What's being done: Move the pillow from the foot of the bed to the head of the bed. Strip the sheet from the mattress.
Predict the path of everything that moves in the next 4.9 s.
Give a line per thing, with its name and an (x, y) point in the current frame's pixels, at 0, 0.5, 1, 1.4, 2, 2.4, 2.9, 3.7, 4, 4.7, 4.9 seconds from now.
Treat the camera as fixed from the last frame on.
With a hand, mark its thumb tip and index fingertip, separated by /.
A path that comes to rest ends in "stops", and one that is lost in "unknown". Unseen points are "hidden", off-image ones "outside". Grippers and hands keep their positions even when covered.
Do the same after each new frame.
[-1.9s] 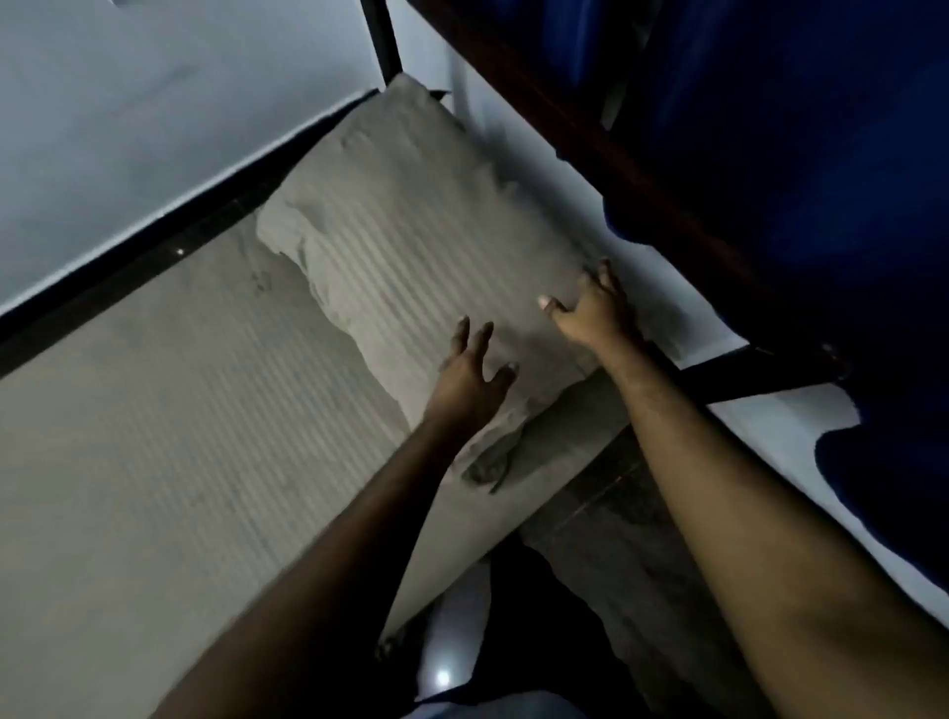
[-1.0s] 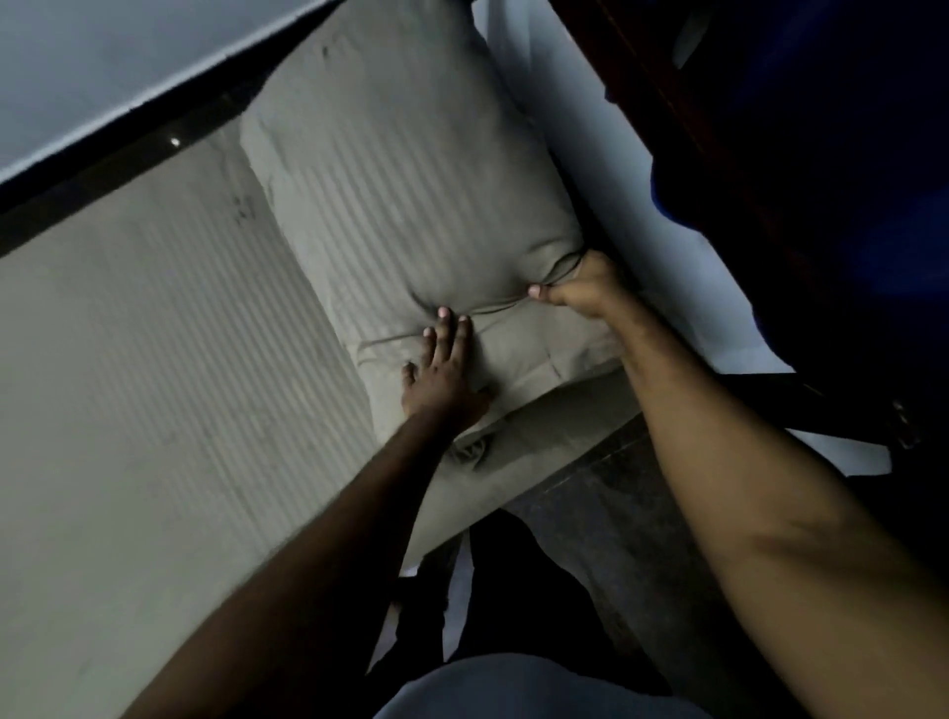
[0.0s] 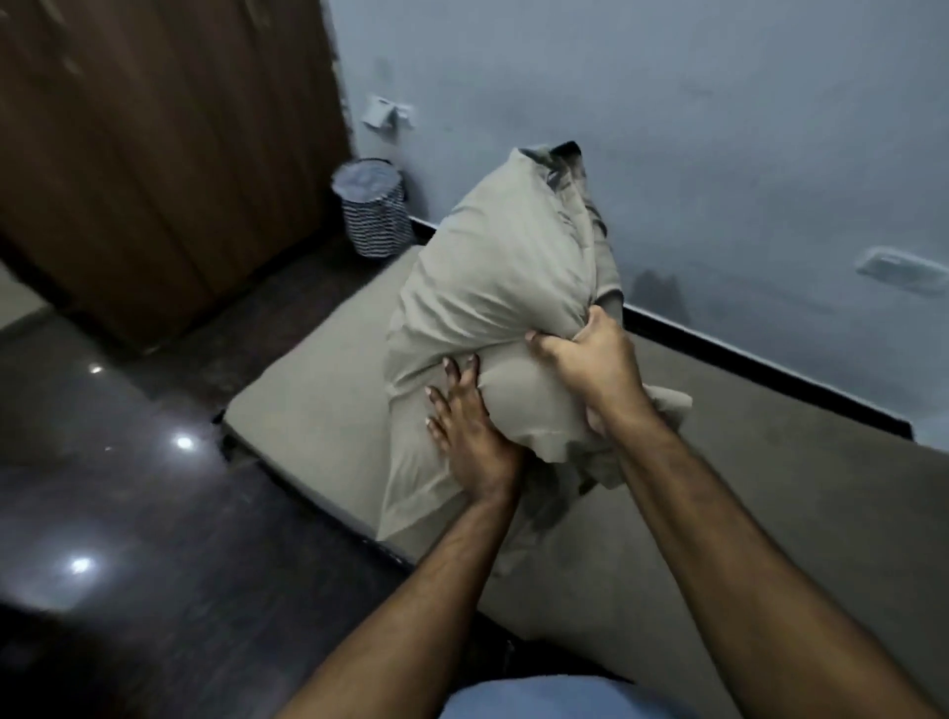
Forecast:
stacked pair of beige pillows: (504, 319) (281, 257) (254, 246) (246, 189) (342, 306) (397, 370) stops
left hand: (522, 417)/(468, 358) (287, 324)/(245, 289) (213, 276)/(200, 240) (183, 211)/(186, 184) (296, 371)/(323, 360) (348, 327)/(349, 335) (421, 295)/(434, 295) outside/(818, 718) outside outside outside
right hand: (524, 332)/(559, 326) (275, 241)/(314, 245) (212, 208)/(254, 215) (209, 155)/(243, 156) (357, 382)/(367, 390) (375, 351)/(395, 353) (430, 328)/(457, 323) outside outside outside outside

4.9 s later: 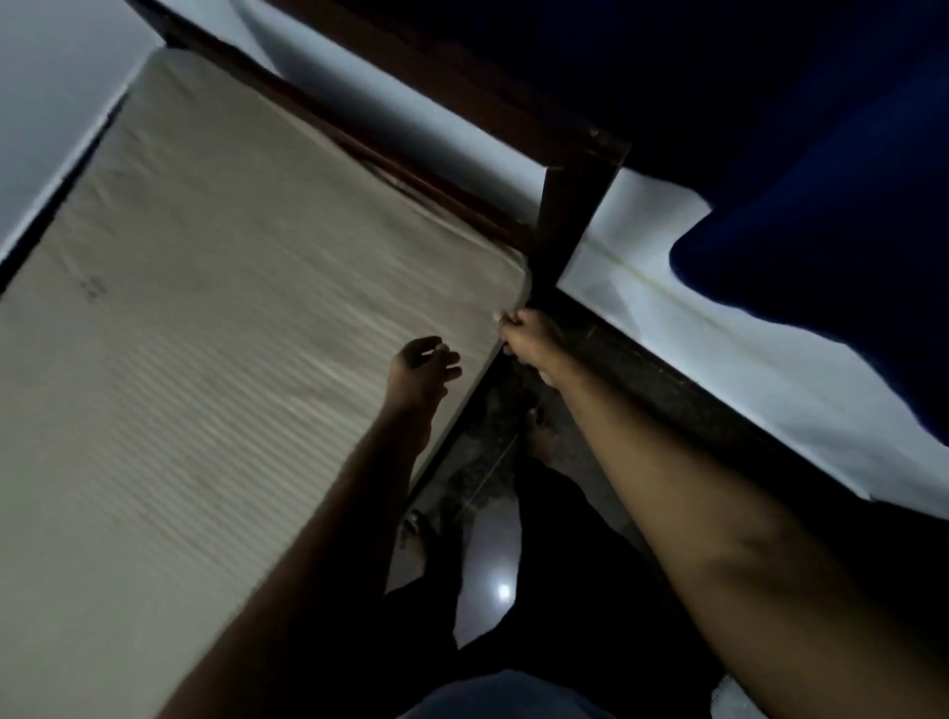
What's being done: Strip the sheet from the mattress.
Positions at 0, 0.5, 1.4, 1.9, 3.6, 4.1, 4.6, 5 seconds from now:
beige striped bed sheet: (193, 371) (275, 398) (208, 409) (123, 530) (3, 549) (0, 573) (19, 539) outside
left hand: (443, 348)/(442, 342) (469, 372)/(451, 356) (469, 373)/(439, 365) (281, 435)/(279, 462) outside outside outside outside
right hand: (491, 315)/(500, 339) (500, 312)/(508, 328) (461, 319)/(467, 344) (254, 377)/(268, 407) outside unknown

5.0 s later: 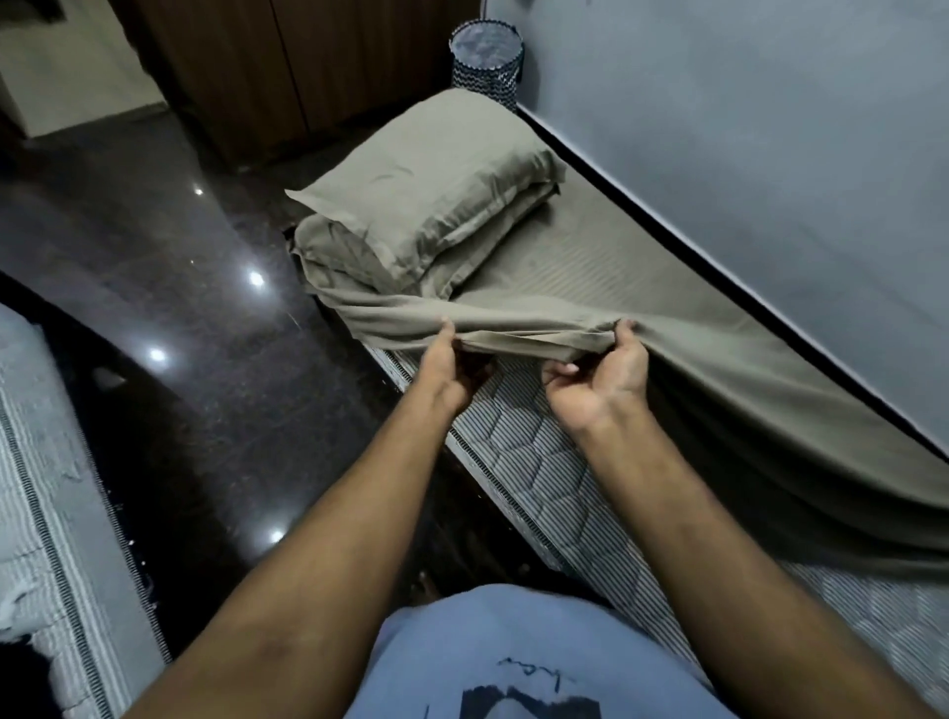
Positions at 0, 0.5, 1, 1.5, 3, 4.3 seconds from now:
beige striped bed sheet: (667, 341) (621, 347) (545, 268) (515, 210) (438, 174) (474, 172)
left hand: (452, 316)/(484, 330) (396, 305)/(401, 310) (377, 331)/(388, 332) (282, 276)/(329, 305) (267, 219)/(281, 231) (285, 206)/(288, 206)
right hand: (617, 313)/(593, 323) (419, 258)/(421, 271) (327, 268)/(350, 304) (319, 248)/(331, 251) (287, 195)/(291, 205) (315, 199)/(313, 204)

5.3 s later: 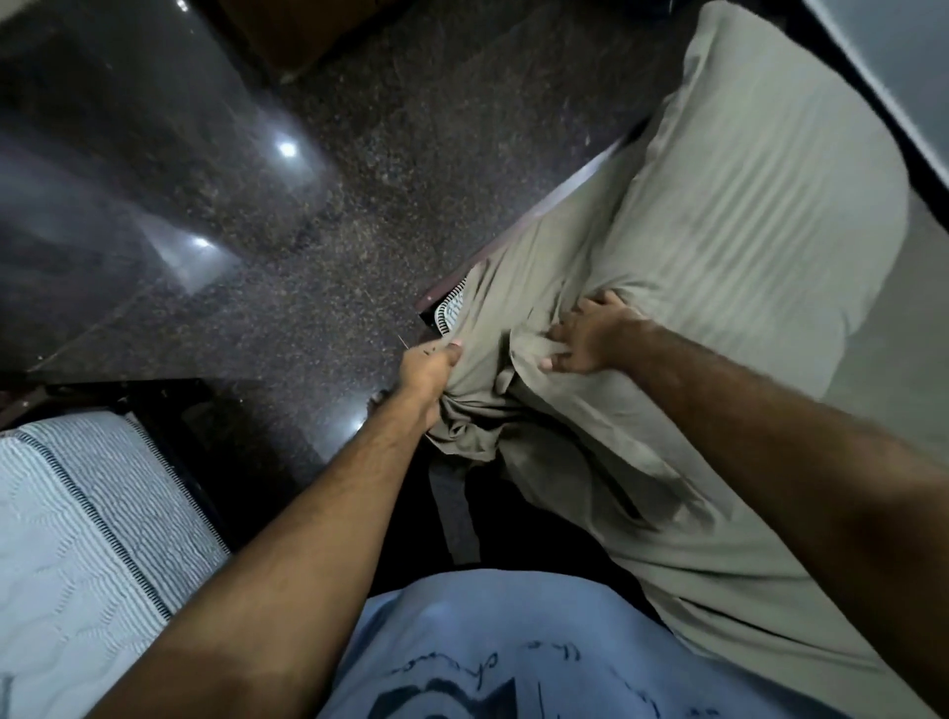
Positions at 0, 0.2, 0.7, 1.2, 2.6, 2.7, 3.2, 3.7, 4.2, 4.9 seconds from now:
beige striped bed sheet: (845, 445) (888, 393) (894, 423) (897, 441) (886, 293) (878, 285) (901, 206) outside outside (924, 47)
left hand: (461, 346)/(466, 347) (454, 322)/(468, 324) (565, 389)/(538, 401) (517, 286)/(527, 310) (546, 168)/(540, 176) (539, 160)/(539, 170) (553, 113)/(559, 134) (657, 51)/(642, 54) (682, 63)/(679, 49) (680, 41)/(661, 68)
right hand: (543, 362)/(551, 331) (567, 383)/(567, 347) (528, 285)/(561, 270) (583, 240)/(582, 256) (611, 118)/(615, 139) (586, 118)/(598, 145) (633, 94)/(628, 107) (636, 85)/(630, 90) (674, 51)/(661, 74) (739, 78)/(747, 82)

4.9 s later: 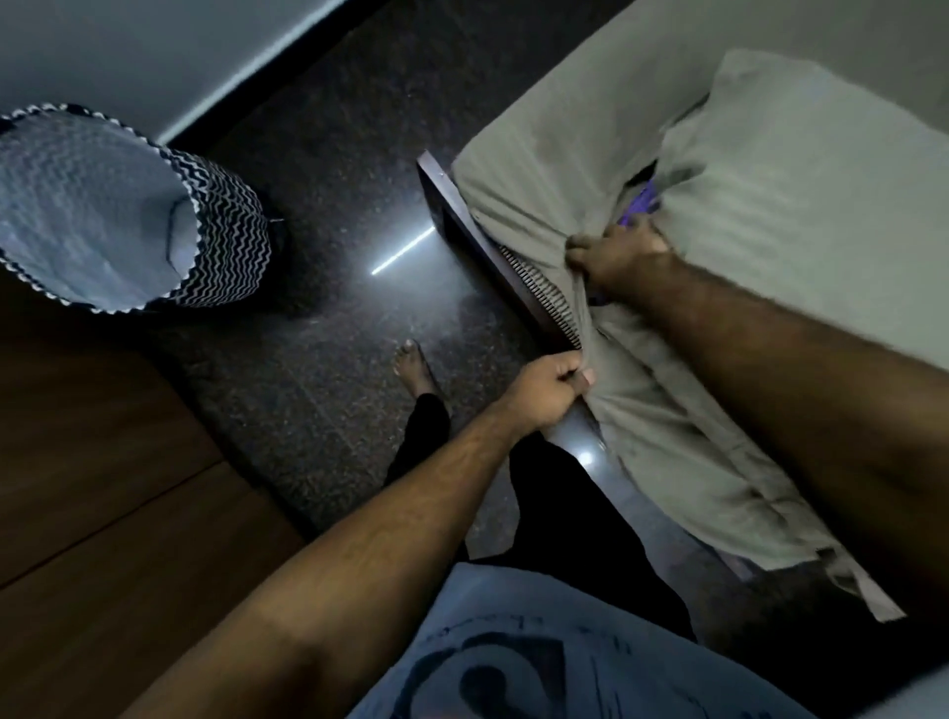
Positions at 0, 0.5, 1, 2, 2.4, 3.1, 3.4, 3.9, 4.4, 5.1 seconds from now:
beige striped bed sheet: (652, 74) (643, 91) outside outside outside outside outside outside outside outside
left hand: (598, 378)/(600, 384) (602, 379)/(588, 386) (517, 264)/(543, 286) (567, 137)/(548, 164) (625, 130)/(595, 142) outside outside outside outside outside
right hand: (593, 275)/(577, 251) (501, 277)/(523, 238) (564, 247)/(568, 254) (562, 53)/(574, 69) (618, 66)/(625, 66) outside/(666, 21) outside/(668, 8) outside/(669, 13) outside/(660, 2) outside

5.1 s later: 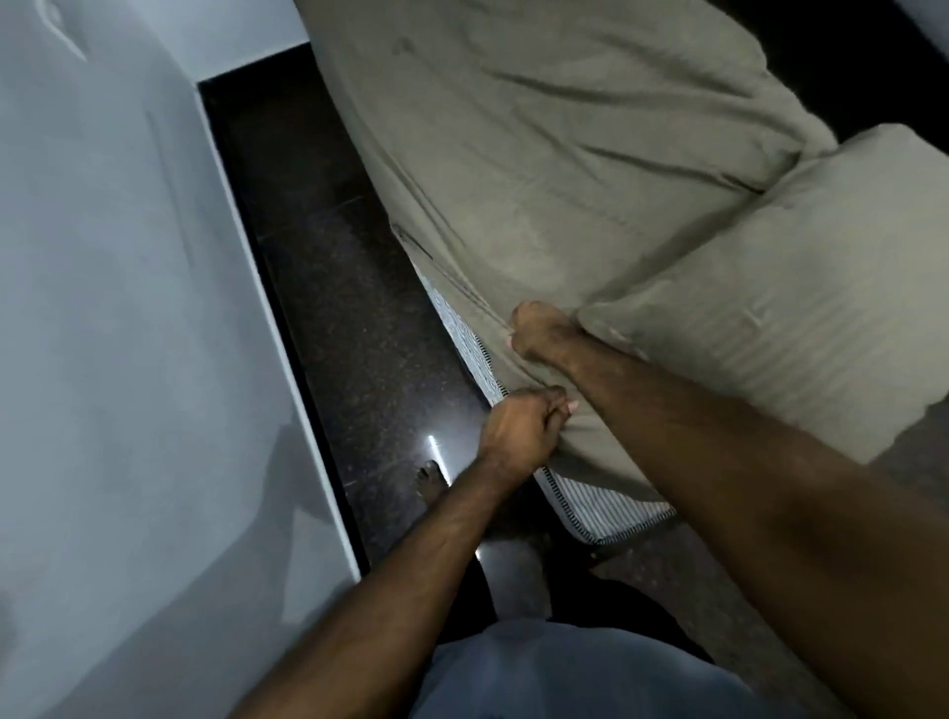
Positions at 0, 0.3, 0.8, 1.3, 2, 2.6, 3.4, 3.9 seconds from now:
beige striped bed sheet: (564, 156) (509, 119) (509, 84) (528, 84) outside outside outside outside
left hand: (573, 402)/(561, 411) (494, 367)/(501, 365) (444, 177)/(475, 193) (419, 199)/(412, 225) (324, 89)/(373, 130) outside outside outside
right hand: (510, 337)/(524, 329) (531, 304)/(525, 294) (549, 309)/(544, 303) (425, 164)/(438, 168) (376, 74)/(383, 89) outside/(369, 6) outside outside

